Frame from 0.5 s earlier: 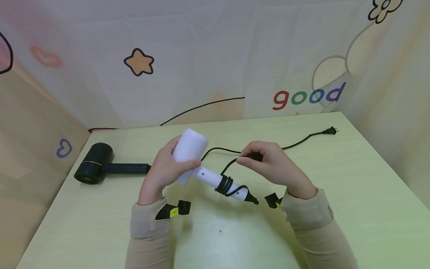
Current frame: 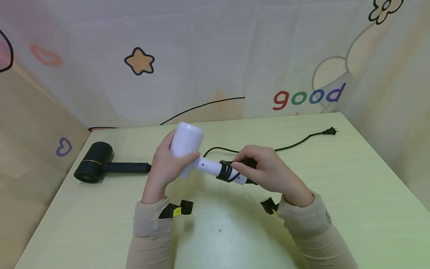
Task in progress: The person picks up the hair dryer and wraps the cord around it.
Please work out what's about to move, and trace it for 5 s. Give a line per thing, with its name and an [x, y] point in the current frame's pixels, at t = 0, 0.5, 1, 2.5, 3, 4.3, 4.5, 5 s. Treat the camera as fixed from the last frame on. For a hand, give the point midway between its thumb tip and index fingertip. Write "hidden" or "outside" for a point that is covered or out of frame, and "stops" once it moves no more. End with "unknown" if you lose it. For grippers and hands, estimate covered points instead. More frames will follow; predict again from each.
white hair dryer: [200, 163] [194, 151] [188, 147] [177, 141] [182, 144] [196, 161] [201, 169] [221, 179]
left hand: [195, 140] [183, 133] [176, 131] [164, 129] [169, 131] [192, 147] [199, 151] [222, 157]
right hand: [235, 165] [231, 160] [233, 153] [206, 172] [209, 170] unknown

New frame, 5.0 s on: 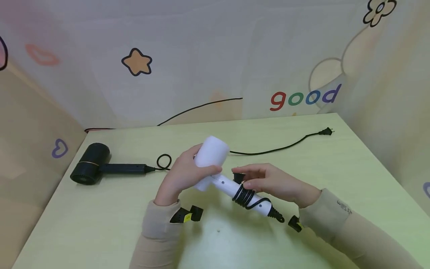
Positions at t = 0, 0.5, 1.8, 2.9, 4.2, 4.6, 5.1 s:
white hair dryer: [219, 179] [246, 175] [349, 128] [336, 130] [322, 136] stops
black hair dryer: [105, 168] [105, 168] [105, 168] [107, 167] [103, 178] [92, 174] [83, 163]
left hand: [220, 157] [244, 154] [119, 149] [97, 159] [98, 171] [86, 166] [73, 154]
right hand: [238, 174] [247, 177] [340, 132] [332, 133] [317, 137] [318, 132] [268, 128]

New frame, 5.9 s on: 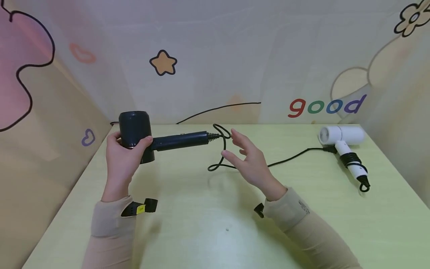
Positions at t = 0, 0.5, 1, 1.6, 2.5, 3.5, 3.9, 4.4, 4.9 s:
black hair dryer: [155, 143] [185, 145] [201, 148] [201, 150] [194, 142] [200, 148] [199, 160] [193, 174] [192, 184]
left hand: [144, 134] [175, 135] [191, 138] [191, 140] [184, 135] [192, 137] [192, 145] [191, 156] [193, 163]
right hand: [229, 141] [246, 142] [258, 145] [257, 142] [222, 170] [224, 179] [229, 179] [238, 172] [251, 165]

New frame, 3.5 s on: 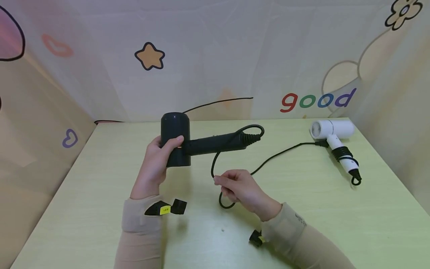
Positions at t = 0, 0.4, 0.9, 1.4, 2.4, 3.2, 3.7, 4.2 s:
black hair dryer: [192, 147] [191, 160] [186, 175] [184, 186] [183, 167] [176, 148] [176, 144] [174, 143]
left hand: [183, 136] [183, 145] [182, 156] [185, 164] [179, 146] [166, 135] stops
right hand: [218, 179] [223, 179] [232, 172] [246, 164] [255, 158] [238, 163] [227, 169] [225, 171]

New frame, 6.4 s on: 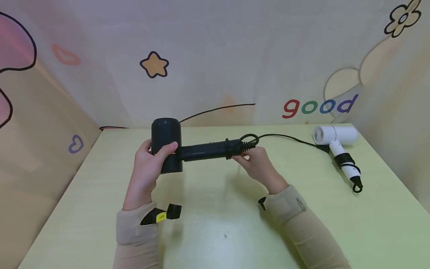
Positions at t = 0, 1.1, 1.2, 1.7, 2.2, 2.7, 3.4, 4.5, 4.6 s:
black hair dryer: [184, 153] [193, 166] [194, 169] [196, 173] [194, 170] [193, 158] [184, 149] [172, 143] [172, 143]
left hand: [175, 140] [187, 148] [189, 150] [192, 152] [190, 149] [187, 142] [175, 135] [160, 132] [161, 133]
right hand: [233, 154] [248, 141] [248, 142] [247, 147] [248, 150] [247, 156] [243, 158] [229, 173] [229, 174]

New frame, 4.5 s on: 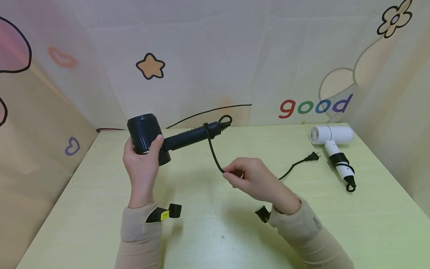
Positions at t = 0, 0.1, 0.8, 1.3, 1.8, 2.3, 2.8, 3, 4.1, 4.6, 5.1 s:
black hair dryer: [168, 144] [168, 144] [174, 147] [175, 147] [171, 146] [171, 149] [178, 155] [179, 157] [191, 175] [192, 174] [191, 167]
left hand: [156, 133] [157, 134] [163, 136] [164, 137] [160, 136] [162, 137] [170, 141] [172, 142] [188, 154] [189, 152] [187, 148]
right hand: [225, 174] [225, 174] [226, 168] [227, 169] [227, 168] [230, 165] [237, 158] [240, 155] [245, 148] stops

